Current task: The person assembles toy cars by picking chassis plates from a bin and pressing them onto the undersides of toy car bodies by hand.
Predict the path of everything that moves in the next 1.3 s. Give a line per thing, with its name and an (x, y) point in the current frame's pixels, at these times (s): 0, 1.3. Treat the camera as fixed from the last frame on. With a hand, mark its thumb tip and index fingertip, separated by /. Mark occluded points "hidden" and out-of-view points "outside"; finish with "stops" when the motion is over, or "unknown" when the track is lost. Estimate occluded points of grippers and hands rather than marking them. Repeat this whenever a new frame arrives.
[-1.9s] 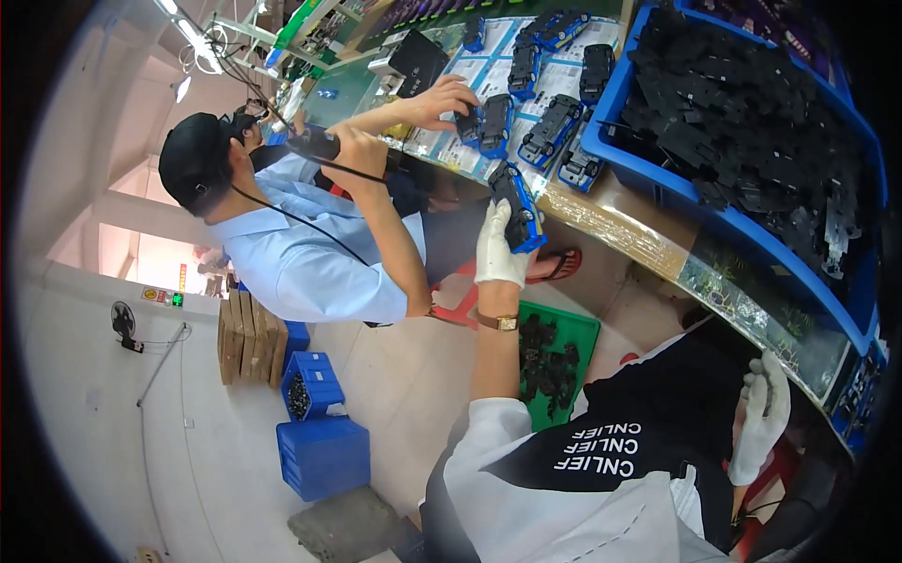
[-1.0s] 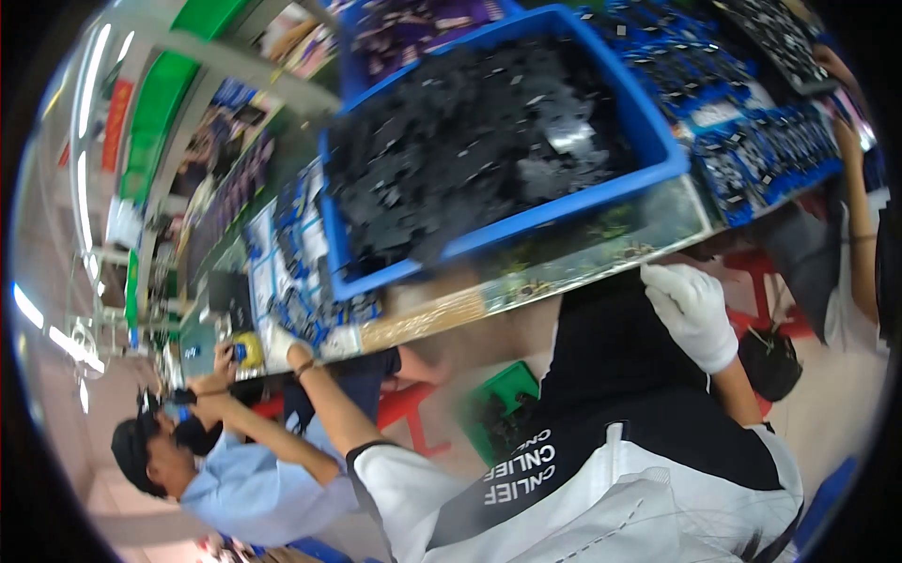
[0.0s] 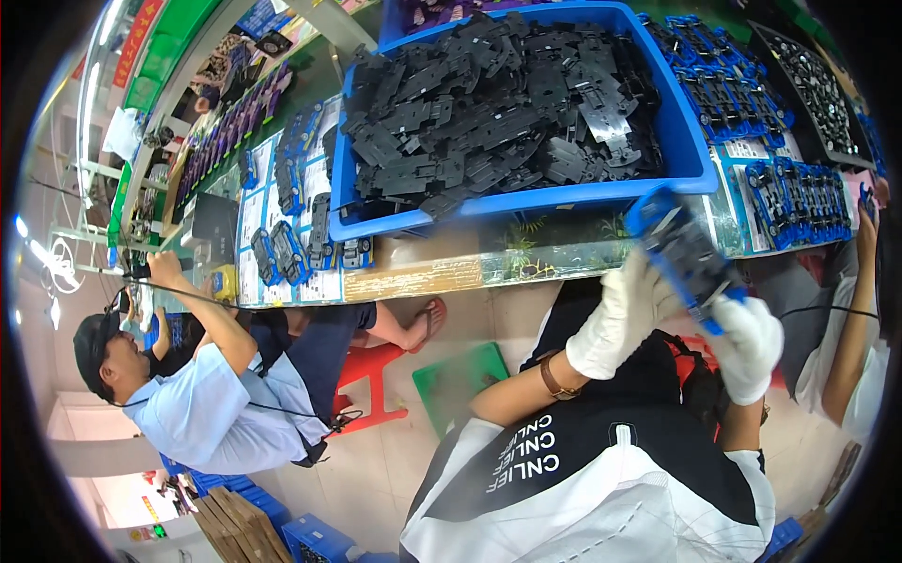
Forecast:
blue toy car body: (686, 260) (544, 286)
left hand: (607, 267)/(658, 227) (472, 268)/(545, 246)
right hand: (707, 319)/(714, 302) (636, 120)/(610, 97)

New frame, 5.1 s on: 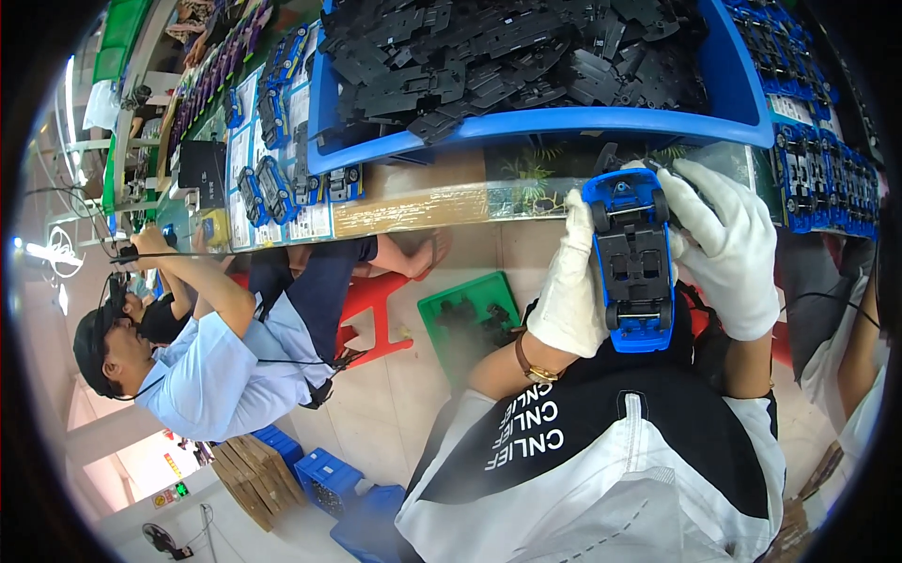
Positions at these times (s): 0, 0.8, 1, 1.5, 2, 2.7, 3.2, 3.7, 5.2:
blue toy car body: (631, 260) (622, 219) (623, 216) (621, 210) (620, 217) (626, 220) (629, 225) (634, 227) (676, 281)
black chassis plate: (676, 204) (664, 231) (634, 217) (626, 210) (622, 221) (624, 226) (626, 229) (629, 238) (676, 285)
left hand: (557, 196)/(638, 196) (526, 213)/(618, 165) (529, 240)/(616, 169) (617, 206)/(613, 164) (606, 204)/(595, 162) (629, 213)/(620, 170) (636, 222)/(615, 175) (629, 228)/(619, 179) (687, 259)/(679, 227)
right hand: (675, 226)/(672, 183) (682, 287)/(704, 246) (677, 261)/(678, 229) (664, 270)/(670, 230) (647, 272)/(662, 204) (666, 251)/(668, 203) (669, 258)/(671, 208) (655, 271)/(676, 215) (692, 263)/(708, 231)

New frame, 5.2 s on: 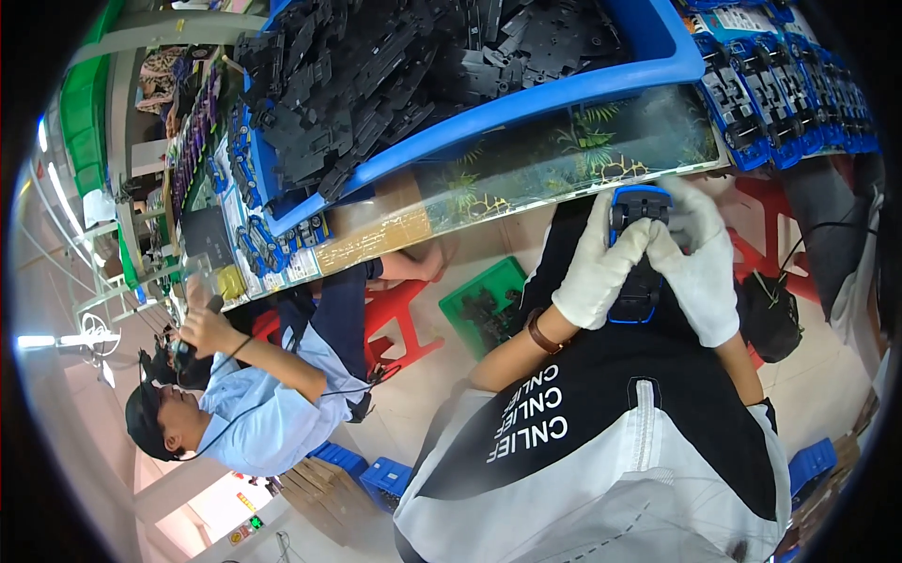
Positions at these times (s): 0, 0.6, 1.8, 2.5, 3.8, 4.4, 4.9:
blue toy car body: (637, 253) (628, 264) (595, 231) (595, 232) (598, 238) (624, 274) (593, 250)
black chassis plate: (637, 258) (631, 267) (594, 235) (594, 236) (597, 240) (624, 276) (596, 253)
left hand: (643, 228)/(632, 192) (636, 236)/(628, 204) (581, 219)/(586, 193) (579, 223)/(574, 197) (565, 219)/(607, 203) (587, 226)/(632, 228) (550, 271)/(583, 208)
right hand: (650, 231)/(667, 188) (632, 197)/(635, 193) (628, 271)/(636, 214) (627, 279)/(635, 220) (635, 292)/(643, 238) (631, 256)/(634, 216) (617, 299)/(639, 252)

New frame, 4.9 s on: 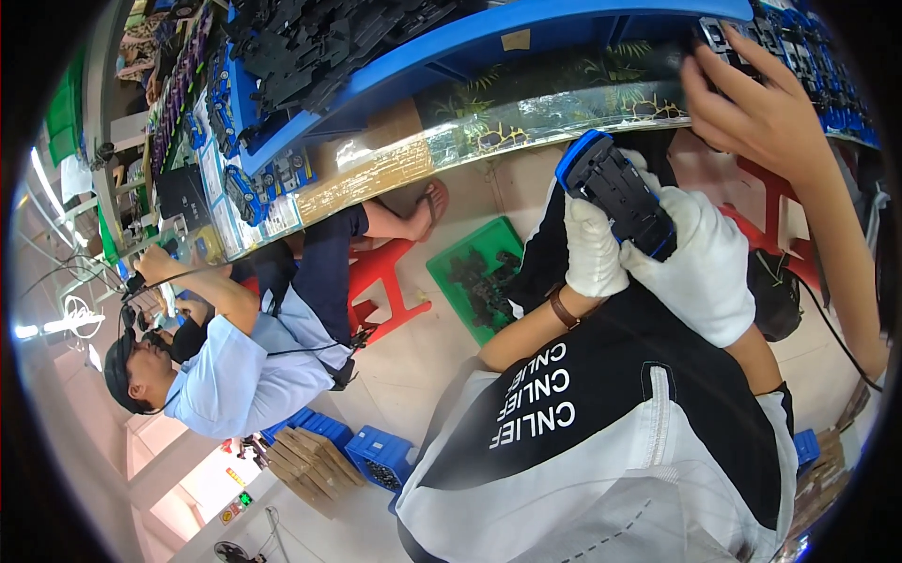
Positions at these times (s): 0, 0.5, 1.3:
blue toy car body: (617, 196) (627, 209) (638, 206)
black chassis plate: (620, 200) (629, 212) (642, 207)
left hand: (575, 213)/(603, 151) (589, 209)/(612, 165) (607, 186)/(631, 164)
right hand: (639, 254)/(666, 203) (645, 259)/(672, 225) (650, 249)/(674, 224)

